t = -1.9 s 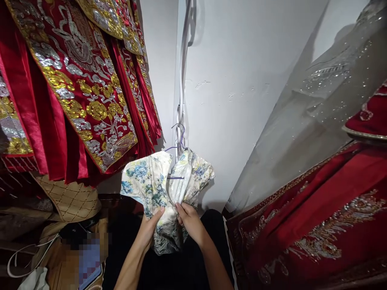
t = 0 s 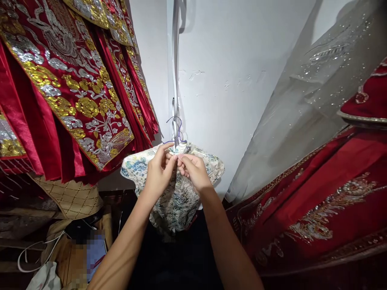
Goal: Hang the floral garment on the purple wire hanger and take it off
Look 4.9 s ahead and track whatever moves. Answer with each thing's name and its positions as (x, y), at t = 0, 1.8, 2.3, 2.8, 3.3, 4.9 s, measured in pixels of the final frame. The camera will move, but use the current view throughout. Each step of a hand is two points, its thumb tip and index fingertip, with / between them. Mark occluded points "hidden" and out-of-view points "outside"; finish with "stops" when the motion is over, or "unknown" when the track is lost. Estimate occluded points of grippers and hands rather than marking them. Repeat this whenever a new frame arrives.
white and blue floral garment: (173, 187) (184, 213) (170, 214) (171, 203) (175, 196) (181, 188)
purple wire hanger: (175, 147) (181, 155) (181, 155) (181, 155) (190, 154) (177, 150)
left hand: (176, 158)/(176, 150) (185, 194)/(189, 199) (164, 190)/(174, 187) (157, 204)/(151, 209) (153, 169)/(147, 174) (147, 150)/(149, 146)
right hand: (179, 156)/(179, 167) (186, 196)/(185, 200) (170, 217)/(166, 207) (185, 169)/(181, 169) (196, 172)/(195, 175) unknown

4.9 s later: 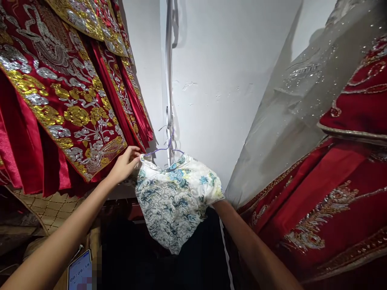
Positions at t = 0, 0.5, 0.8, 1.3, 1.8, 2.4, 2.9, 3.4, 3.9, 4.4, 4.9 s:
white and blue floral garment: (174, 197) (179, 192) (152, 249) (158, 202) (172, 198) (169, 188) (170, 190) (171, 190) (168, 189) (173, 194) (167, 199)
purple wire hanger: (171, 158) (186, 145) (156, 188) (142, 164) (170, 164) (167, 159) (168, 161) (168, 162) (167, 162) (165, 153) (165, 152)
left hand: (140, 159)/(142, 154) (158, 149)/(160, 145) (155, 205)/(162, 201) (122, 161)/(126, 153) (171, 210)/(170, 213) (175, 214)/(180, 217) (175, 214)/(176, 220) (175, 213)/(174, 220) (170, 217)/(172, 218) (159, 161)/(157, 161) (165, 171)/(163, 170)

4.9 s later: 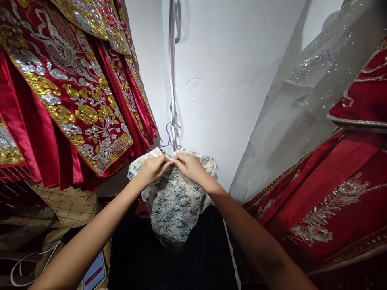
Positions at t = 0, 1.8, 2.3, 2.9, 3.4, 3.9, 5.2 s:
white and blue floral garment: (173, 193) (178, 221) (175, 204) (174, 199) (182, 193) (175, 192) (174, 181)
purple wire hanger: (170, 148) (173, 157) (173, 157) (173, 157) (177, 156) (169, 151) (180, 150)
left hand: (170, 166)/(169, 166) (179, 203)/(181, 199) (157, 202)/(154, 205) (147, 167)/(151, 164) (148, 160)/(152, 158) (145, 158)/(146, 161) (156, 184)/(158, 185)
right hand: (175, 161)/(173, 163) (177, 183)/(173, 198) (187, 169)/(183, 160) (194, 181)/(188, 182) (216, 163)/(215, 159) (203, 161)/(193, 166) (203, 167)/(206, 149)

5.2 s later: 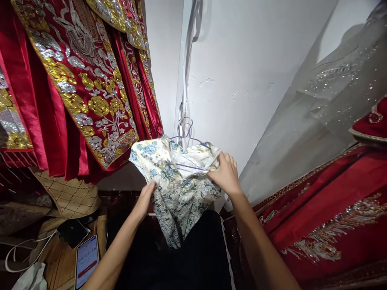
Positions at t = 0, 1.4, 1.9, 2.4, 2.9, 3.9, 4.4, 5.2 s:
white and blue floral garment: (178, 182) (165, 192) (173, 184) (173, 187) (179, 193) (192, 198) (185, 213) (173, 207)
purple wire hanger: (187, 151) (180, 158) (179, 159) (181, 150) (184, 152) (167, 159) stops
left hand: (160, 184)/(161, 184) (158, 220)/(154, 207) (169, 212)/(166, 203) (178, 213)/(178, 218) (181, 161)/(183, 161) (195, 203)/(197, 206) (171, 213)/(167, 219) (156, 166)/(158, 164)
right hand: (209, 170)/(213, 153) (179, 196)/(180, 202) (174, 207)/(176, 217) (190, 159)/(189, 166) (185, 167)/(184, 173) (194, 197)/(177, 199) (204, 181)/(205, 177) (187, 187)/(186, 189)

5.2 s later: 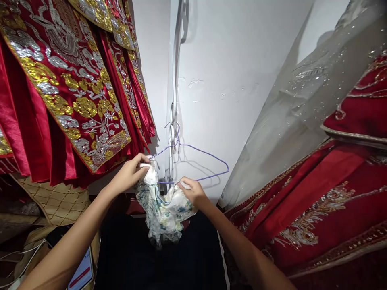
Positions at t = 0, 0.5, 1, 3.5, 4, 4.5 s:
white and blue floral garment: (165, 206) (182, 192) (175, 193) (174, 191) (171, 192) (170, 193)
purple wire hanger: (186, 163) (176, 156) (171, 154) (169, 154) (171, 150) (172, 150)
left hand: (148, 167)/(150, 165) (147, 154)/(149, 155) (139, 161)/(140, 156) (167, 160)/(159, 154) (172, 156)/(166, 148) (176, 156)/(171, 148)
right hand: (179, 186)/(179, 188) (216, 169)/(215, 163) unknown

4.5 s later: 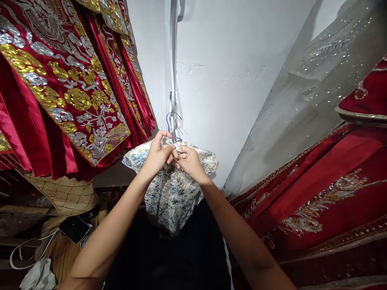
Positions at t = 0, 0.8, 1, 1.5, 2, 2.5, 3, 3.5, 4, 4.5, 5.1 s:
white and blue floral garment: (171, 184) (183, 175) (190, 179) (175, 201) (172, 215) (183, 197) (170, 189) (177, 173) (180, 171) (115, 224) (168, 178)
purple wire hanger: (172, 140) (178, 139) (190, 152) (168, 149) (168, 149) (168, 149) (168, 149) (171, 141) (166, 132) (126, 176) (168, 148)
left hand: (176, 146)/(171, 139) (177, 176)/(176, 161) (168, 171)/(167, 159) (159, 169)/(159, 173) (176, 196)/(178, 201) (164, 206)/(161, 209) (140, 181)/(144, 179) (137, 146)/(140, 151) (149, 142)/(146, 151) (147, 136)/(160, 146) (153, 178)/(149, 171)
right hand: (171, 157)/(177, 157) (211, 125)/(209, 131) (252, 146)/(249, 161) (195, 183)/(196, 187) (172, 186)/(167, 194) (204, 169)/(199, 162) (185, 154)/(190, 153) (197, 146)/(195, 151) (218, 128)/(209, 136) (173, 182)/(168, 154) (192, 167)/(188, 142)

